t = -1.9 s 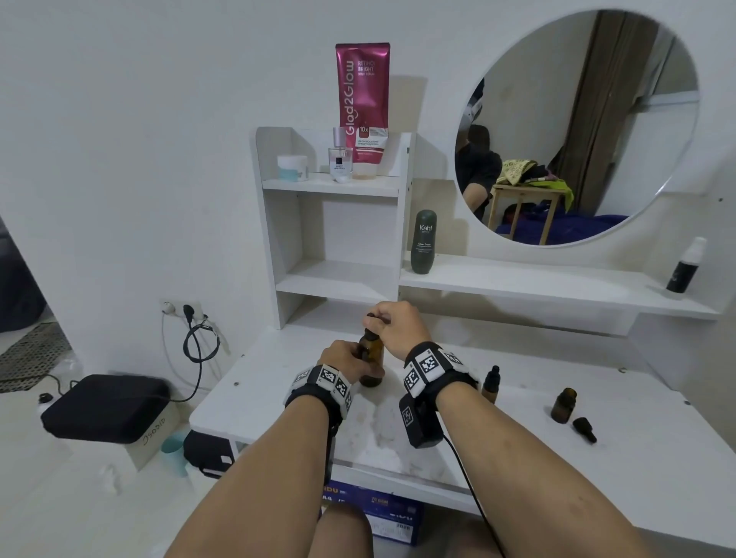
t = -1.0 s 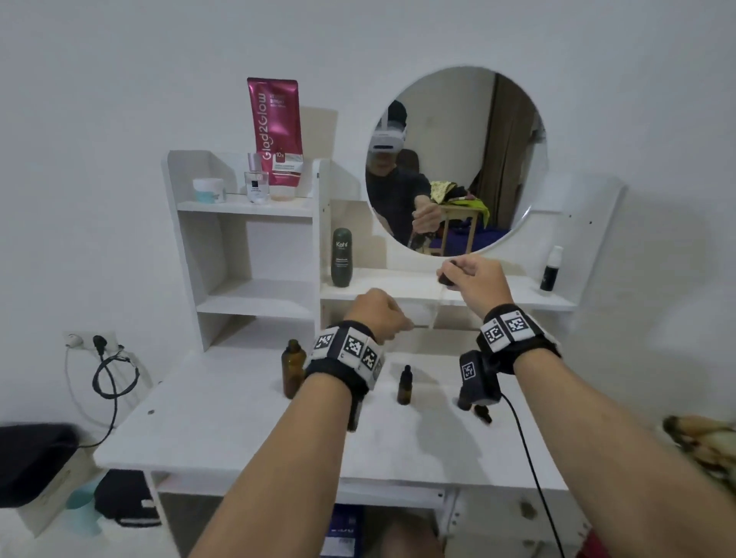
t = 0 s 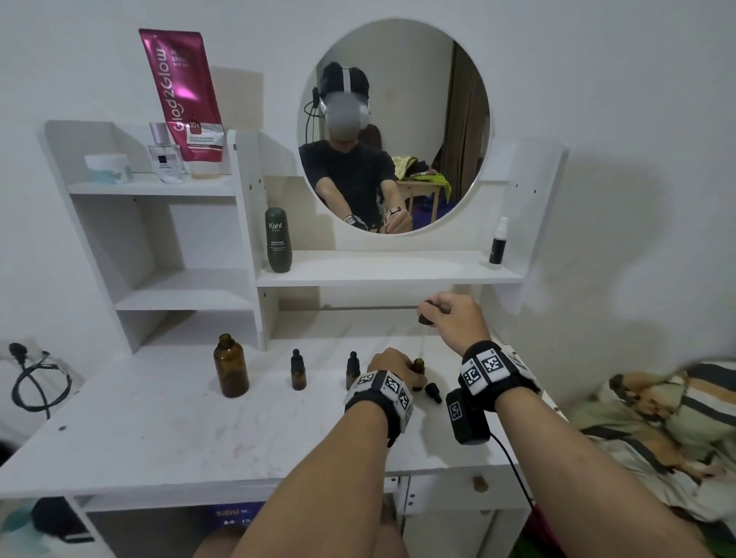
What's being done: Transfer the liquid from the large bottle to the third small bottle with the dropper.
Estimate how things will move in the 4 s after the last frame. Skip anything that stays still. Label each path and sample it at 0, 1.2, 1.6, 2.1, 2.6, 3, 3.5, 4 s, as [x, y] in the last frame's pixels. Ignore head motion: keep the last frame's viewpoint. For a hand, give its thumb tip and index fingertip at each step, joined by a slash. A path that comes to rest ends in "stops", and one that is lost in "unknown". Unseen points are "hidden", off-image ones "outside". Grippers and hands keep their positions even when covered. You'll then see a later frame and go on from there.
large black dropper cap with glass pipette: [427, 318] [427, 319] [425, 319] [425, 317] [332, 249] [221, 278] [222, 334] [226, 337]
left hand: [421, 381]/[416, 383] [419, 381]/[414, 380] [418, 381]/[414, 381] [418, 380]/[412, 381] [378, 399]/[365, 403] [227, 400]/[199, 392] [238, 378]/[232, 367] [239, 379]/[232, 367]
right hand: [423, 305]/[420, 312] [423, 306]/[423, 314] [421, 307]/[422, 317] [422, 305]/[421, 311] [331, 234]/[329, 234] [215, 264]/[214, 265] [210, 323]/[215, 322] [218, 328]/[230, 339]

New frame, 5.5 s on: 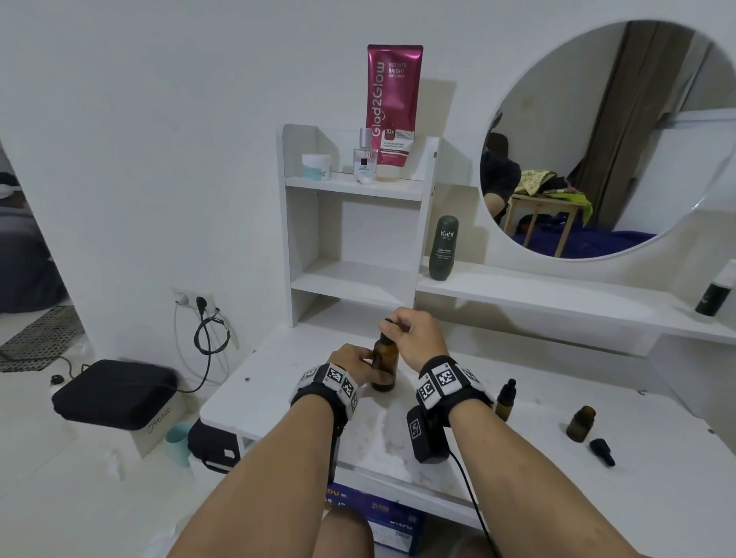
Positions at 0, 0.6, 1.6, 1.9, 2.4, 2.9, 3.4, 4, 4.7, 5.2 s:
large black dropper cap with glass pipette: [389, 331] [440, 259] [631, 351] [618, 356] [608, 362] [609, 363] [604, 363] [603, 364] [605, 366] [560, 276]
left hand: [386, 378]/[377, 364] [404, 376]/[362, 339] [598, 432]/[573, 419] [577, 424]/[570, 429] [575, 422]/[567, 431] [574, 418]/[564, 427] [571, 416]/[560, 426] [571, 415]/[557, 427] [572, 422]/[560, 428] [566, 443]/[554, 440]
right hand: [382, 323]/[389, 334] [439, 244]/[436, 250] [630, 336]/[628, 347] [616, 340]/[616, 346] [605, 345]/[606, 361] [605, 347]/[608, 362] [604, 348]/[605, 362] [601, 349]/[600, 360] [606, 351]/[600, 365] [568, 262]/[560, 262]

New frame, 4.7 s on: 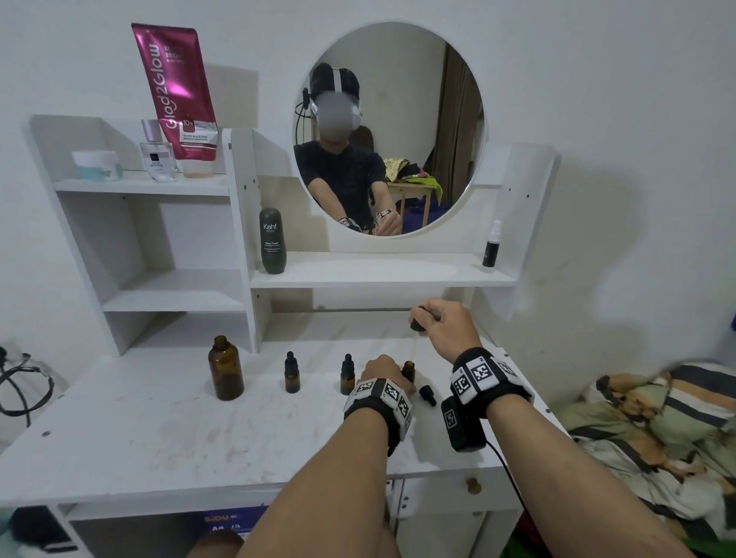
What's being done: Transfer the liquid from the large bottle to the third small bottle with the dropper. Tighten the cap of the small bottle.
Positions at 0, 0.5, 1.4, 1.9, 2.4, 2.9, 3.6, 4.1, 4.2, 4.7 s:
large black dropper cap with glass pipette: [417, 323] [360, 252] [221, 315] [222, 333] stops
small black dropper cap: [428, 395] [428, 395] [428, 395] [428, 395] [428, 395] [428, 395] [438, 336] [415, 350] [411, 356] [408, 363]
left hand: [406, 378]/[397, 385] [393, 398]/[384, 399] [239, 377]/[230, 366] [237, 382]/[229, 366] [239, 387]/[200, 362] [398, 382]/[372, 377] [415, 388]/[402, 390] [416, 388]/[402, 389] [418, 386]/[402, 387] [411, 382]/[397, 383]
right hand: [415, 311]/[413, 324] [362, 239]/[358, 240] [211, 304]/[214, 308] [215, 347]/[223, 338] [217, 298]/[243, 270] [429, 375]/[441, 360] [438, 340]/[442, 335] [415, 354]/[418, 345] [415, 361]/[414, 353] [407, 367]/[417, 363]

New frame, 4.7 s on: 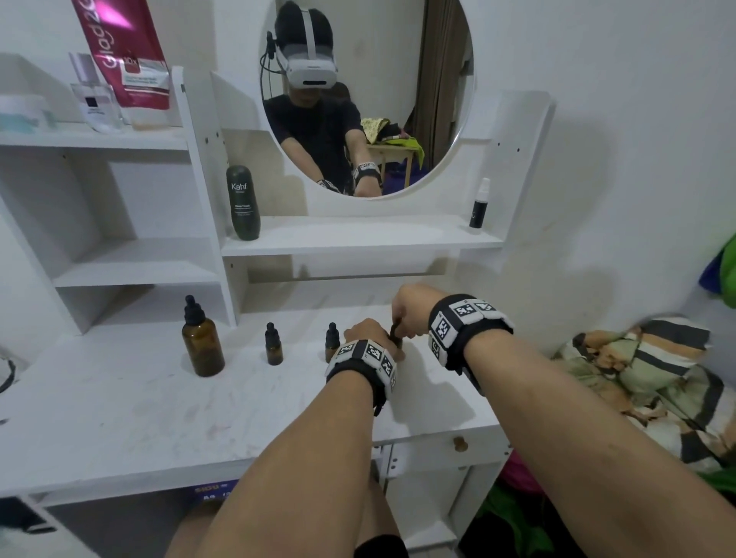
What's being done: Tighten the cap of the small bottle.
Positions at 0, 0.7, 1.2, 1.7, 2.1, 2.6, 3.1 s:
left hand: [399, 348]/[384, 350] [390, 346]/[380, 352] [395, 332]/[383, 356] [329, 389]/[308, 397] [219, 363]/[171, 333] [222, 356]/[203, 342] [218, 356]/[201, 350]
right hand: [395, 333]/[404, 328] [389, 334]/[407, 336] [385, 309]/[395, 288] [244, 267]/[245, 248] [185, 334]/[174, 304] [171, 329]/[187, 307] [175, 321]/[196, 303]

